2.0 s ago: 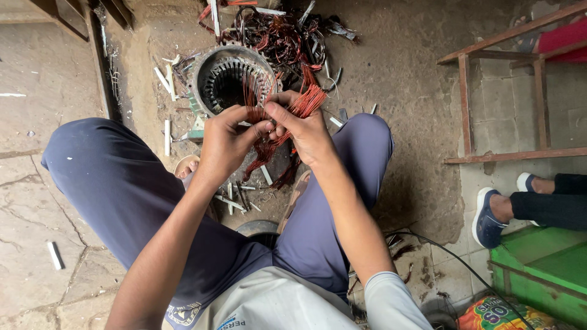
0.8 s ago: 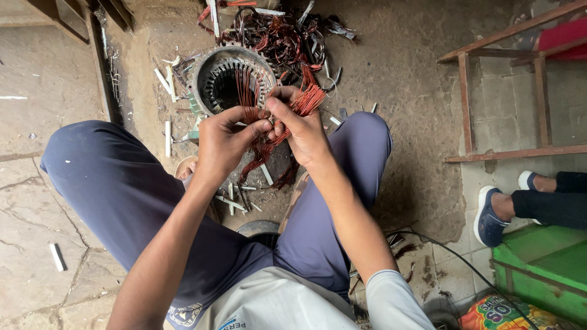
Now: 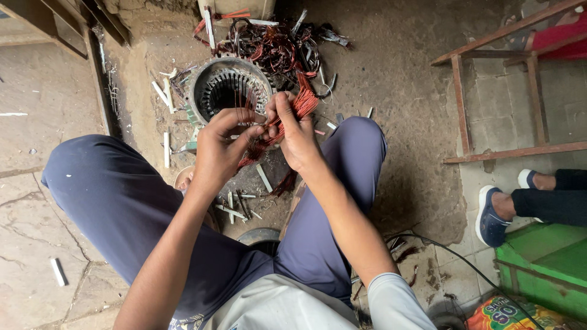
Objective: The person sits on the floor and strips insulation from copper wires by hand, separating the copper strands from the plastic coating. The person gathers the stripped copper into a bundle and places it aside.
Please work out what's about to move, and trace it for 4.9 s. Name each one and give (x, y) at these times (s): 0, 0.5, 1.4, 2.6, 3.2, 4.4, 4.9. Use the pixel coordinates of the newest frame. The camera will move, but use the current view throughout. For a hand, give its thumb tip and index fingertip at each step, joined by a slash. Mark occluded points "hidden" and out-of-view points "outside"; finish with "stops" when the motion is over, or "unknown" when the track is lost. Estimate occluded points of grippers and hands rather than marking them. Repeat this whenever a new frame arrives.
left hand: (260, 129)/(258, 119) (261, 132)/(257, 122) (257, 126)/(257, 114) (257, 123)/(252, 112) (258, 121)/(255, 107) (262, 128)/(257, 118) (261, 128)/(256, 119)
right hand: (281, 95)/(273, 105) (269, 110)/(268, 106) (270, 113)/(264, 101) (282, 101)/(277, 98) (285, 98)/(279, 97) (271, 111)/(266, 98) (270, 112)/(265, 99)

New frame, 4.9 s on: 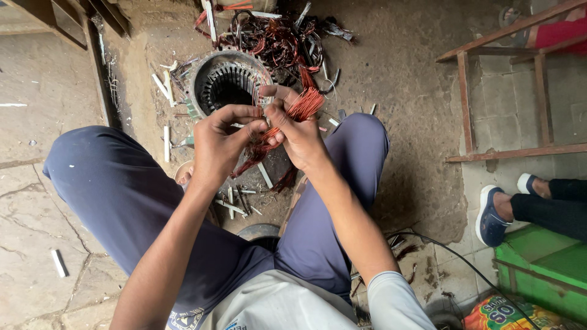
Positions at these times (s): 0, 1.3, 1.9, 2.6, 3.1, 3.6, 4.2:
reddish copper wire bundle: (288, 119) (288, 119) (288, 120) (307, 118) (253, 122) (282, 117) (286, 165)
left hand: (262, 124)/(257, 115) (261, 122)/(256, 117) (262, 120)/(259, 112) (290, 134)/(289, 138) (249, 97)/(258, 122) (285, 132)/(273, 122) (275, 153)/(274, 170)
right hand: (271, 108)/(266, 95) (273, 101)/(271, 95) (283, 96)/(280, 99) (305, 91)/(292, 111) (273, 142)/(252, 150) (293, 140)/(287, 143) (304, 163)/(289, 164)

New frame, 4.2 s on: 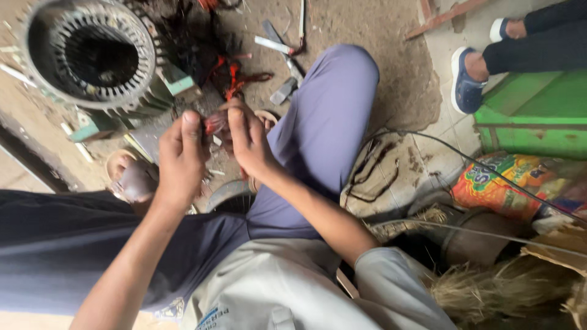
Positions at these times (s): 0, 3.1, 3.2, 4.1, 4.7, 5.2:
reddish copper wire bundle: (216, 124) (144, 122) (219, 69) outside stops
long frayed copper wire bundle: (293, 50) (293, 50) (293, 50) (284, 53) (276, 55) (229, 33)
white insulation sleeve: (272, 45) (272, 45) (272, 45) (262, 51) (254, 56) (247, 77)
right hand: (235, 114)/(223, 120) (168, 135)/(166, 106) (218, 97)/(229, 82) (295, 69)/(304, 60) (283, 67)/(284, 68) (248, 29)/(247, 41)

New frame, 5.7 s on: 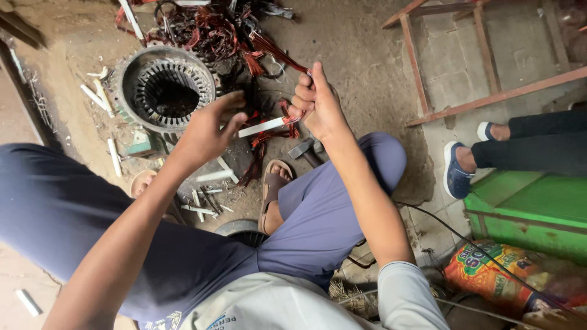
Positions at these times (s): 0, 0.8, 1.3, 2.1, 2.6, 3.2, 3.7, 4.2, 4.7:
long frayed copper wire bundle: (303, 73) (278, 86) (262, 76) (266, 63) (201, 70) (164, 69) (196, 73) (206, 72) (187, 102)
white insulation sleeve: (261, 127) (250, 141) (267, 117) (256, 122) (268, 76) (264, 62) (256, 94) (249, 121) (244, 144)
thin pale insulation strip: (246, 67) (245, 69) (235, 67) (231, 86) hidden hidden hidden hidden (190, 95)
left hand: (241, 117)/(238, 95) (271, 77)/(272, 71) (258, 68)/(255, 79) (229, 97)/(225, 94) (181, 48)/(195, 58) (140, 41)/(152, 51) (189, 36)/(205, 56) (201, 34)/(216, 51) (144, 24)/(163, 36)
right hand: (318, 61)/(306, 84) (294, 77)/(288, 100) (285, 73)/(273, 69) (282, 62)/(270, 65) (221, 118)/(231, 71) (229, 117)/(235, 83) (211, 122)/(211, 120) (218, 118)/(223, 117) (257, 110)/(263, 88)

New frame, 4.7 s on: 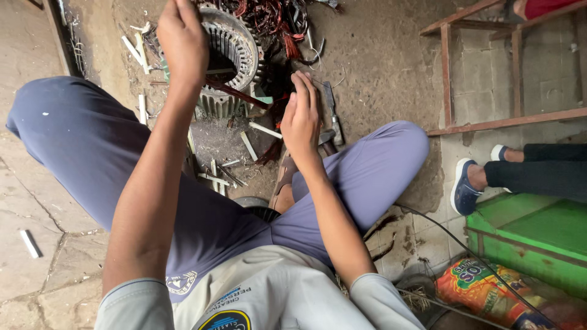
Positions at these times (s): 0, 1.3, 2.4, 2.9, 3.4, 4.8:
long frayed copper wire bundle: (206, 81) (245, 45) (239, 53) (275, 75) (242, 96) (279, 83)
left hand: outside/(192, 11) (239, 24)/(251, 38) (248, 33)/(257, 54) (279, 80)/(264, 76) (242, 27)/(252, 46) (291, 49)/(279, 53)
right hand: (276, 97)/(285, 75) (323, 95)/(298, 119) (259, 121)/(257, 122) (254, 129)/(255, 133) (251, 138)/(249, 146) (257, 131)/(259, 131)

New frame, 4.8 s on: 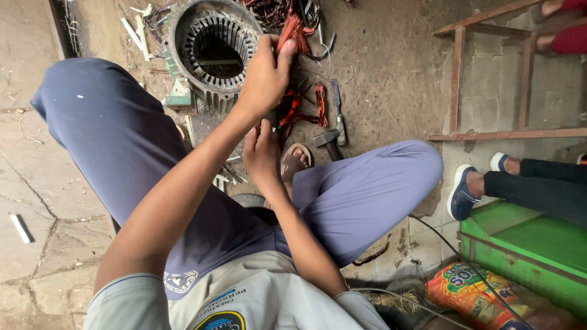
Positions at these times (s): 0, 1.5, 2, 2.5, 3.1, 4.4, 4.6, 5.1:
long frayed copper wire bundle: (280, 78) (255, 99) (281, 103) (308, 90) (264, 80) (251, 106) (271, 84) (262, 70)
left hand: (296, 44)/(282, 46) (210, 56)/(194, 45) (254, 88)/(229, 86) (233, 15)/outside (271, 72)/(264, 54) (227, 26)/(244, 63) (238, 51)/(249, 25) (273, 80)/(272, 51)
right hand: (254, 126)/(256, 125) (262, 106)/(253, 124) (272, 121)/(263, 132) (279, 117)/(277, 119) (264, 113)/(260, 117) (273, 123)/(268, 147) (283, 106)/(278, 131) (290, 69)/(298, 47)

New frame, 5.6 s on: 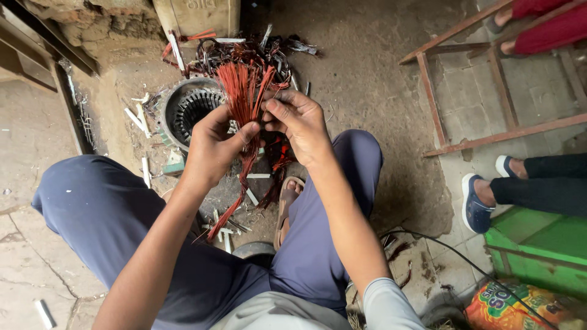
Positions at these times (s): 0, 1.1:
long frayed copper wire bundle: (246, 133) (234, 119)
left hand: (255, 127)/(255, 110) (242, 113)/(238, 101)
right hand: (274, 104)/(272, 96) (255, 122)/(254, 116)

